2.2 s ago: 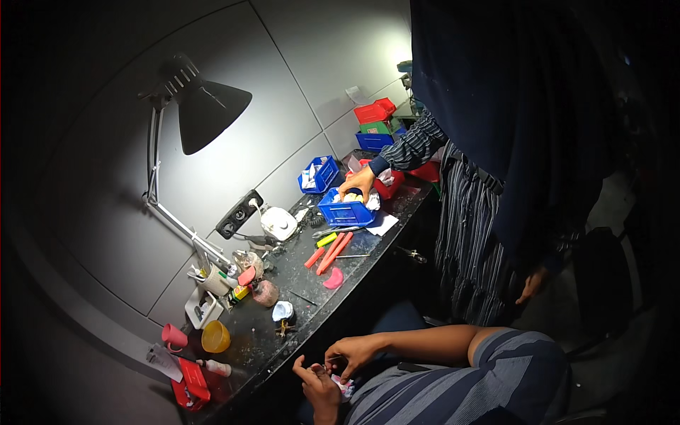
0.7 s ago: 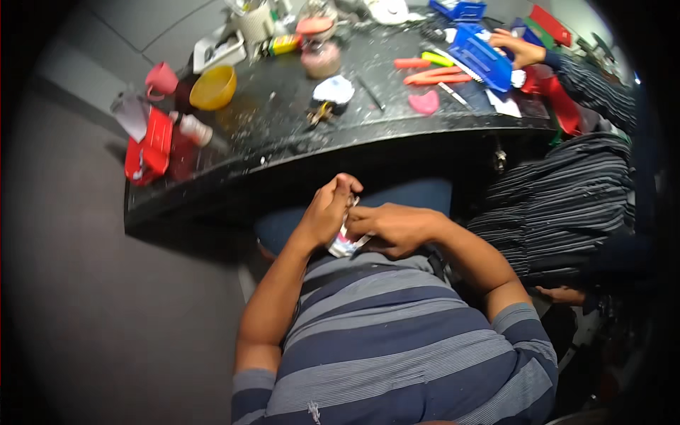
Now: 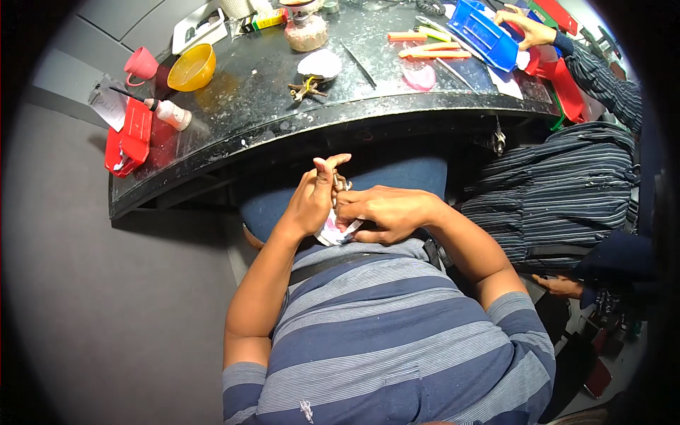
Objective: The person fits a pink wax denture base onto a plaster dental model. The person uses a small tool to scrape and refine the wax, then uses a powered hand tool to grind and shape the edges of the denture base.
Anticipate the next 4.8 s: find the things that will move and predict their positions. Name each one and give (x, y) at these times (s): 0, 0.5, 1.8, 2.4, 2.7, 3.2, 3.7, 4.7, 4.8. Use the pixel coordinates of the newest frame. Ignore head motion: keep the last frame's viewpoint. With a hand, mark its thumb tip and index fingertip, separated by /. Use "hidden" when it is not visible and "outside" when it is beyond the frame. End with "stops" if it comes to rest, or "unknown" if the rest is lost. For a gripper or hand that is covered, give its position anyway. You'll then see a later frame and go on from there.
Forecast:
plaster dental model with pink wax on a brass articulator: (336, 221) (297, 200) (291, 196) (290, 186) (294, 191) (306, 231) (307, 231) (304, 233) (302, 234)
wax knife with wooden handle: hidden (386, 175) (396, 187) (391, 187) (382, 188) hidden hidden hidden hidden
left hand: (319, 161)/(348, 157) (220, 228)/(276, 163) (192, 225)/(237, 166) (190, 208)/(237, 155) (211, 187)/(255, 159) (262, 161)/(309, 181) (282, 162)/(325, 186) (270, 174)/(299, 184) (267, 179)/(296, 184)
right hand: (359, 240)/(345, 224) (387, 194)/(379, 176) (352, 205)/(347, 182) (341, 194)/(340, 176) (338, 198)/(347, 193) (334, 248)/(326, 233) (327, 254)/(323, 236) (317, 255)/(320, 243) (313, 254)/(319, 240)

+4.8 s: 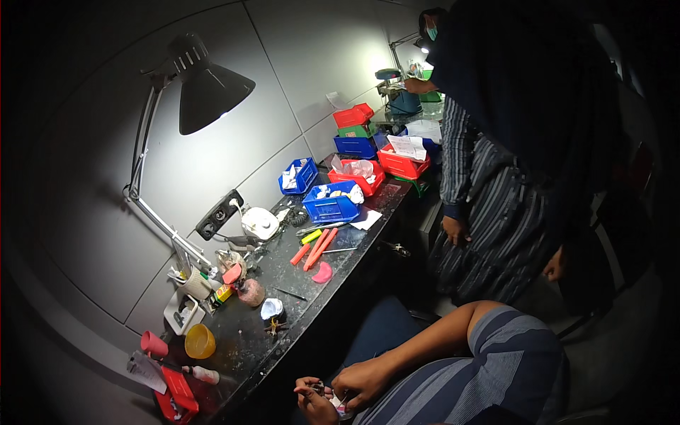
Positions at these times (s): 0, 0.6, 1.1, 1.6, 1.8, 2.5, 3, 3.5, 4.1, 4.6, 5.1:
wax knife with wooden handle: hidden hidden hidden (359, 372) (359, 376) (356, 374) (354, 386) hidden hidden hidden hidden
left hand: (291, 387)/(314, 382) (288, 392)/(319, 386) (295, 391)/(326, 379) (293, 400)/(326, 380) (299, 398)/(327, 381) (300, 405)/(328, 384) (300, 413)/(323, 387) (305, 409)/(323, 389) unknown
right hand: (352, 409)/(351, 401) (350, 410)/(347, 405) (356, 407)/(350, 400) (354, 384)/(354, 382) (352, 391)/(354, 387) (350, 392)/(357, 387) (346, 396)/(346, 388) (344, 398)/(343, 390) (338, 398)/(329, 385) (321, 382)/(318, 372) (315, 383)/(315, 376)

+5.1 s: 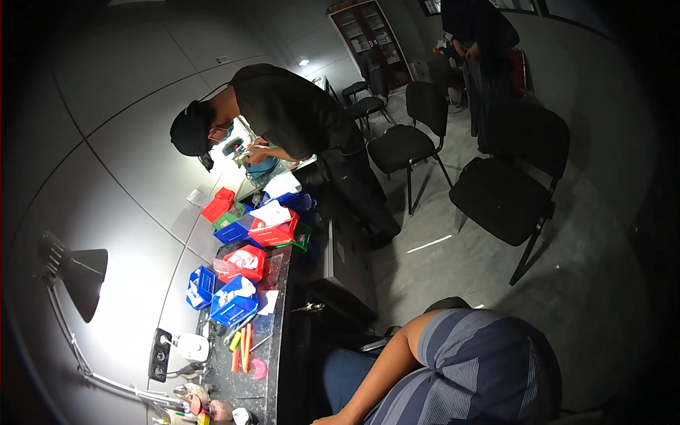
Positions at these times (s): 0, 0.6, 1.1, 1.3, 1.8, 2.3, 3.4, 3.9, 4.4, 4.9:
wax knife with wooden handle: hidden hidden hidden hidden outside outside (323, 422) stops

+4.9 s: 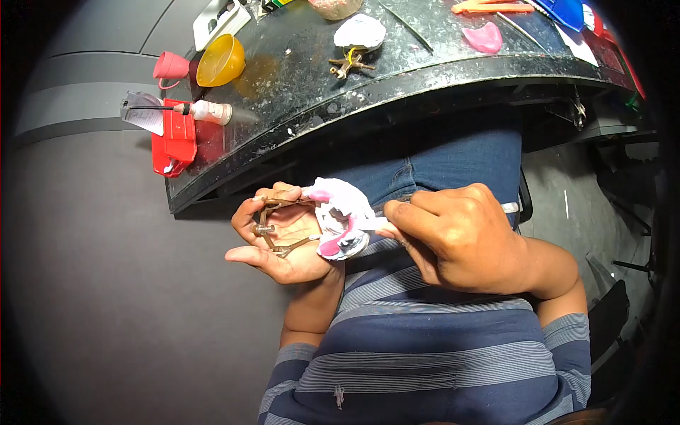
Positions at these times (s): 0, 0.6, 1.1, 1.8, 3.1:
right hand: (397, 236)/(413, 227) (388, 230)/(408, 226) (401, 226)/(407, 218) (396, 222)/(422, 218) (392, 223)/(412, 218)

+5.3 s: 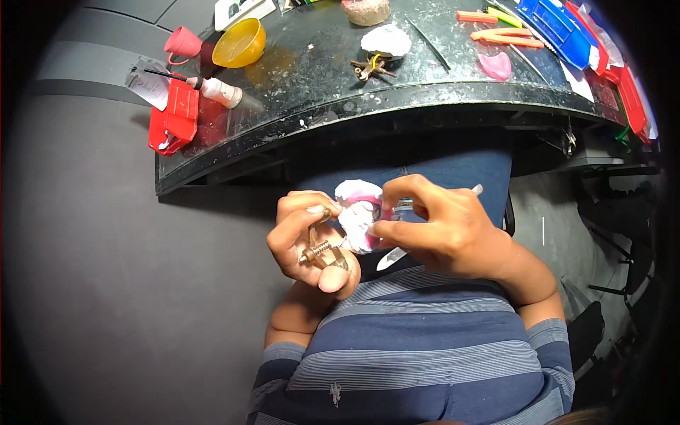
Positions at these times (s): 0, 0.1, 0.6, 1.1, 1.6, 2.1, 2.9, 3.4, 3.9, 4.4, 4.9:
plaster dental model with pink wax on a brass articulator: (356, 219) (361, 219) (362, 222) (293, 178) (291, 83) (319, 68) (290, 36) (275, 26) (274, 3) (243, 10) (235, 18)
wax knife with wooden handle: (428, 227) (427, 226) (419, 228) (470, 79) (451, 21) stops
left hand: (336, 304)/(306, 208) (344, 303)/(316, 208) (354, 298)/(323, 206) (230, 168)/(254, 137) (244, 80)/(268, 65) (251, 72)/(284, 43) (233, 56)/(287, 18) (242, 38)/(259, 6) (233, 5)/outside (218, 11)/outside (201, 22)/outside
right hand: (403, 238)/(391, 226) (399, 241)/(390, 230) (399, 240)/(392, 226) (440, 92)/(449, 79) (426, 17)/(438, 14) outside unknown

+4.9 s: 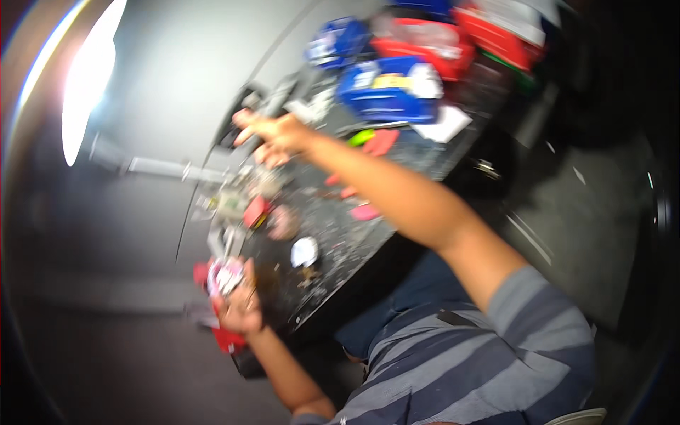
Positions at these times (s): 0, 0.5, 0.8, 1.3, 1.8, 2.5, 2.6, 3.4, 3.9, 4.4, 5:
plaster dental model with pink wax on a brass articulator: (226, 277) (243, 271) (255, 266) (260, 271) (263, 273) (257, 273) (255, 273) (257, 273) (255, 273) (260, 272) (263, 272)
gray corded rotary handpiece: (271, 108) (247, 209) (234, 265) (235, 275) (238, 275) (240, 276) stops
left hand: (211, 293)/(213, 260) (239, 296)/(230, 251) (287, 280)/(235, 267) (290, 282)/(242, 276) (278, 277)/(246, 264) (257, 285)/(244, 267) (257, 286)/(243, 269) (262, 285)/(243, 267) (265, 284)/(242, 271) (285, 276)/(242, 278) (293, 276)/(243, 279)
right hand: (242, 121)/(237, 137) (254, 207)/(251, 195) (260, 262)/(254, 246) (272, 275)/(251, 262) (273, 277)/(246, 264) (268, 278)/(252, 264) stops

